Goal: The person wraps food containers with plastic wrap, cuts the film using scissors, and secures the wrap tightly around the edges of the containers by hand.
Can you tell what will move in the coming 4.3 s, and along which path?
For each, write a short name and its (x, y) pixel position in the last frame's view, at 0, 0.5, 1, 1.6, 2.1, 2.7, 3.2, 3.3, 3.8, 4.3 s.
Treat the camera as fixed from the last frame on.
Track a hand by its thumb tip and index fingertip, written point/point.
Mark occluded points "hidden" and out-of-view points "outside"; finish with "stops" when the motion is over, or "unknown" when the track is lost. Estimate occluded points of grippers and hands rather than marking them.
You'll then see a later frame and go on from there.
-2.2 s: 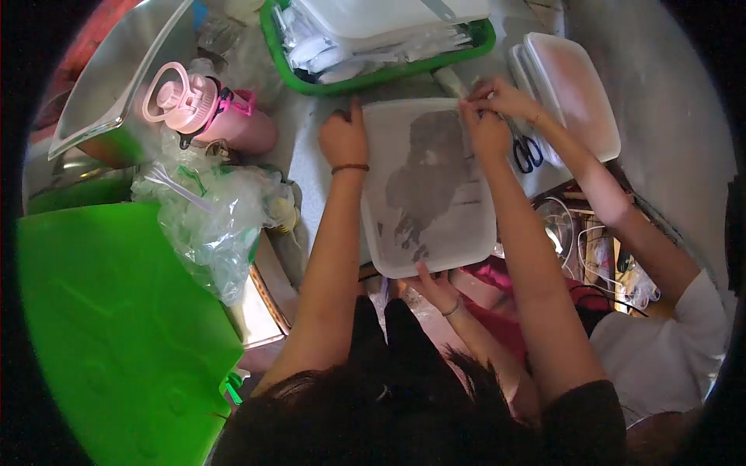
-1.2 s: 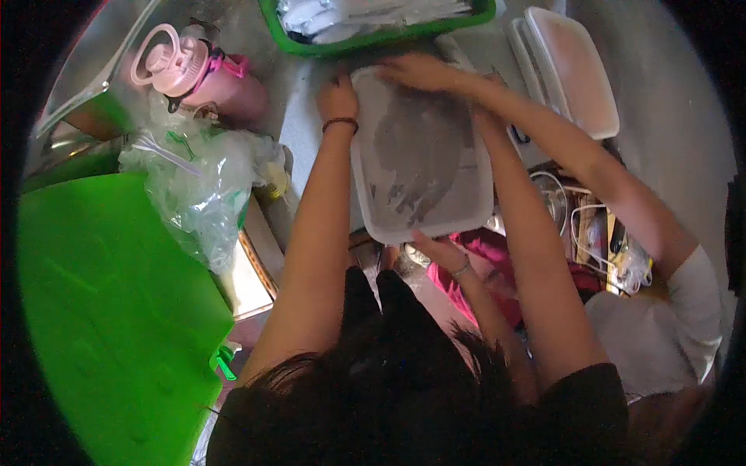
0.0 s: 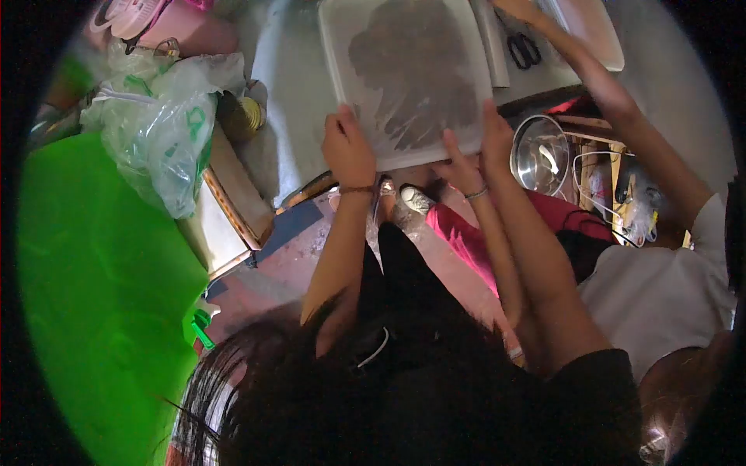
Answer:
white container of dark food: (408, 76) (412, 79) (405, 69) (410, 54) (421, 61) (429, 49) (428, 44) (425, 48) (431, 48) (438, 44)
white container of carrot stew: (583, 33) (583, 33) (583, 33) (583, 33) (583, 33) (583, 33) (583, 33) (583, 33) (575, 8) (587, 28)
translucent lid of the stew container: (589, 28) (589, 28) (589, 28) (589, 28) (589, 28) (589, 28) (589, 28) (589, 28) (580, 6) (592, 26)
left hand: (350, 104)/(351, 124) (358, 132)/(357, 151) (363, 138)/(361, 153) (330, 30)/(333, 58) (330, 26)/(334, 55) outside outside/(315, 0) outside/(309, 0) (352, 73)/(336, 77) (363, 73)/(347, 74)
right hand: (451, 113)/(451, 131) (429, 150)/(436, 169) (446, 141)/(450, 163) (427, 153)/(447, 180) (513, 106)/(518, 141) (545, 54)/(538, 56) (664, 93)/(670, 93) (653, 78)/(651, 74) (589, 49)/(584, 54) (597, 73)/(589, 67)

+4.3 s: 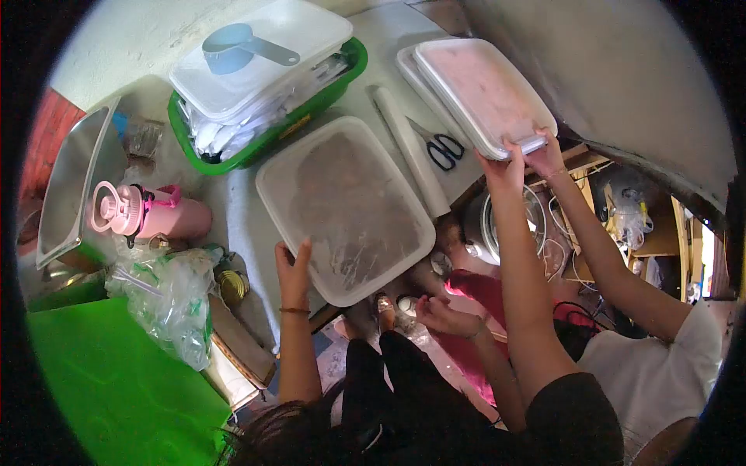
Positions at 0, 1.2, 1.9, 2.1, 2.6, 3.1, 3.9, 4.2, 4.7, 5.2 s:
white container of dark food: (345, 211) (439, 97) stops
white container of carrot stew: (483, 101) (439, 168) (321, 304) (317, 315) (315, 326) (317, 341) (320, 346) (332, 323) (354, 240) (351, 208)
translucent lid of the stew container: (486, 96) (443, 161) (308, 308) (302, 318) (303, 326) (308, 341) (311, 347) (320, 326) (348, 237) (346, 206)
left hand: (307, 241)/(297, 242) (356, 124)/(368, 128) (242, 353)/(242, 333) (244, 366)/(241, 343) (247, 379)/(243, 358) (248, 388)/(239, 377) (250, 394)/(238, 379) (256, 363)/(251, 348) (276, 238)/(277, 239) (275, 167)/(260, 157)
right hand: (507, 141)/(503, 135) (525, 236)/(510, 208) (458, 307)/(432, 273) (455, 315)/(431, 284) (445, 338)/(427, 315) (444, 362)/(426, 340) (443, 367)/(424, 343) (451, 334)/(432, 307) (432, 280)/(423, 261) (373, 297)/(377, 298)

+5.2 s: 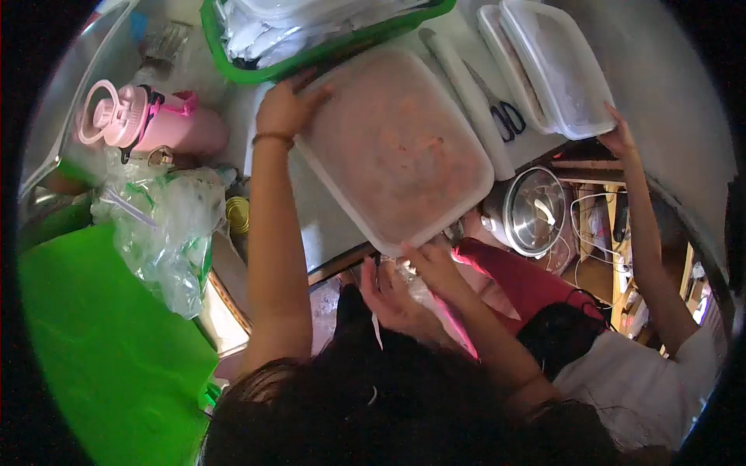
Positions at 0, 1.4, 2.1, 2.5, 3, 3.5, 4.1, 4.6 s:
translucent lid of the stew container: (394, 149) (384, 148) (386, 130) (439, 74) (492, 74) (507, 73) (505, 85) (505, 85)
left hand: (323, 87)/(305, 73) (387, 232)/(363, 205) (396, 233)/(353, 201) (397, 232)/(359, 200) (400, 232)/(358, 198) (397, 234)/(365, 201) (365, 236)/(336, 201) (341, 207)/(336, 188)
right hand: (401, 257)/(403, 258) (380, 257)/(358, 247) (427, 227)/(399, 220) (562, 122)/(534, 114) (623, 177)/(611, 152) (593, 123)/(602, 110) (508, 185)/(504, 169) (494, 195)/(488, 180)

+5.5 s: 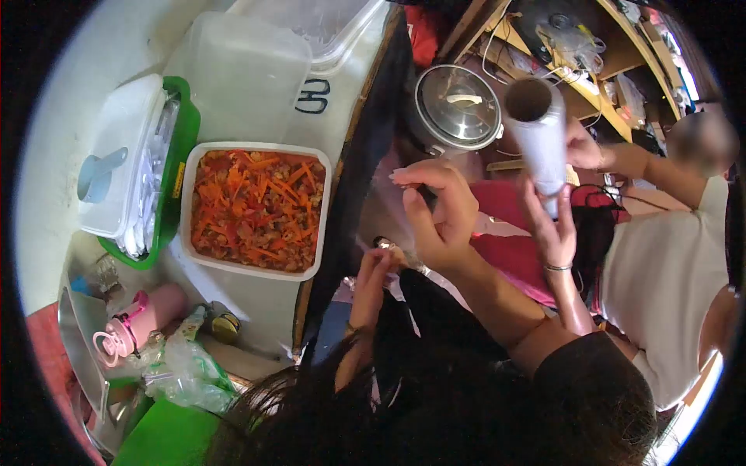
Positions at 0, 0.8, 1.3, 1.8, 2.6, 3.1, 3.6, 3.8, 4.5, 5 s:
roll of plastic wrap: (541, 146) (399, 185) (387, 207) (392, 212) (414, 233) (409, 230) (412, 233) (420, 236) (437, 219) (451, 217)
left hand: (386, 257)/(389, 255) (357, 229)/(330, 199) (347, 251)/(325, 237) (339, 271)/(320, 251) (357, 288)/(349, 276) (356, 295)/(342, 288) (352, 304)/(321, 288) (353, 304)/(319, 286) (363, 313)/(325, 300) (356, 310)/(340, 301)
right hand: (414, 189)/(405, 176) (426, 192)/(417, 170) (420, 194)/(406, 187) (437, 173)/(422, 169) (483, 209)/(475, 200) (474, 212)/(458, 198) (372, 291)/(361, 277) (364, 293)/(353, 282) (343, 291)/(348, 274) (348, 295)/(353, 288)

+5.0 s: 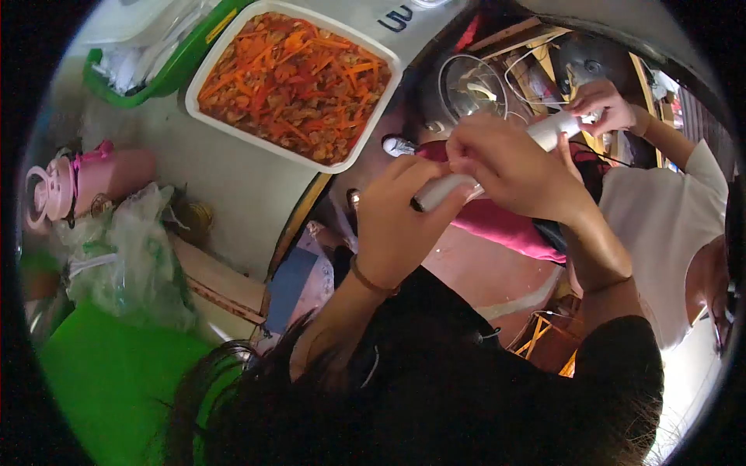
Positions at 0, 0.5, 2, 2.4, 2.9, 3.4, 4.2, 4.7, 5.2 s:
roll of plastic wrap: (513, 154) (500, 177) (485, 196) (508, 206) (540, 229) (586, 286) (636, 346) (654, 350) (661, 355)
left hand: (456, 188)/(443, 172) (451, 203)/(437, 198) (427, 204)/(425, 190) (444, 209)/(442, 188) (481, 242)/(478, 221) (561, 311)/(575, 282) (602, 365)/(628, 345) (621, 366)/(643, 344) (631, 367)/(654, 346)
right hand: (464, 164)/(469, 159) (586, 145)/(586, 135) (540, 218)/(541, 199) (536, 226)/(540, 219) (559, 240)/(565, 226) (583, 286)/(593, 274) (627, 357)/(637, 348) (653, 361)/(661, 353) (662, 357)/(671, 352)

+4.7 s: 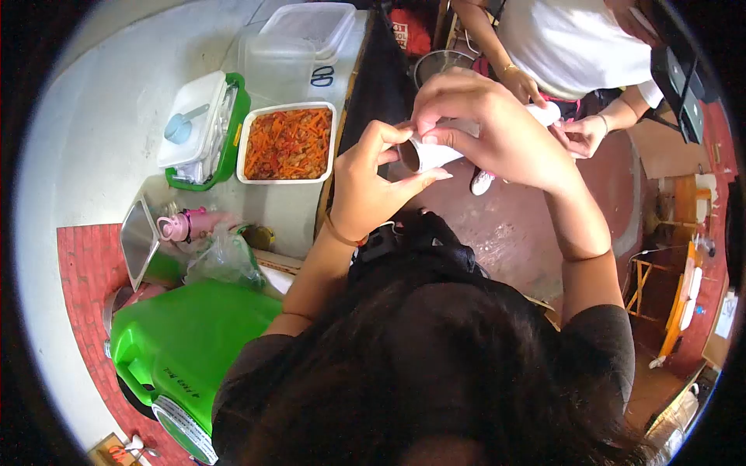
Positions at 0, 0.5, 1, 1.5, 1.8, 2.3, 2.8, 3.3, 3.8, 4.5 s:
roll of plastic wrap: (478, 135) (496, 132) (512, 142) (490, 136) (483, 136) (476, 132) (487, 110) (507, 99) (490, 109) (477, 108)
left hand: (443, 173)/(407, 138) (463, 168)/(429, 131) (478, 177)/(453, 138) (455, 172)/(434, 143) (445, 172)/(426, 141) (453, 171)/(428, 143) (443, 159)/(418, 128) (460, 142)/(461, 119) (451, 149)/(456, 136) (461, 149)/(463, 135)
right hand: (439, 140)/(438, 127) (477, 130)/(477, 117) (488, 149)/(485, 133) (466, 146)/(467, 139) (466, 157)/(469, 146) (453, 149)/(446, 132) (445, 138)/(449, 129) (469, 145)/(475, 133) (559, 105)/(557, 94) (516, 99)/(513, 92)

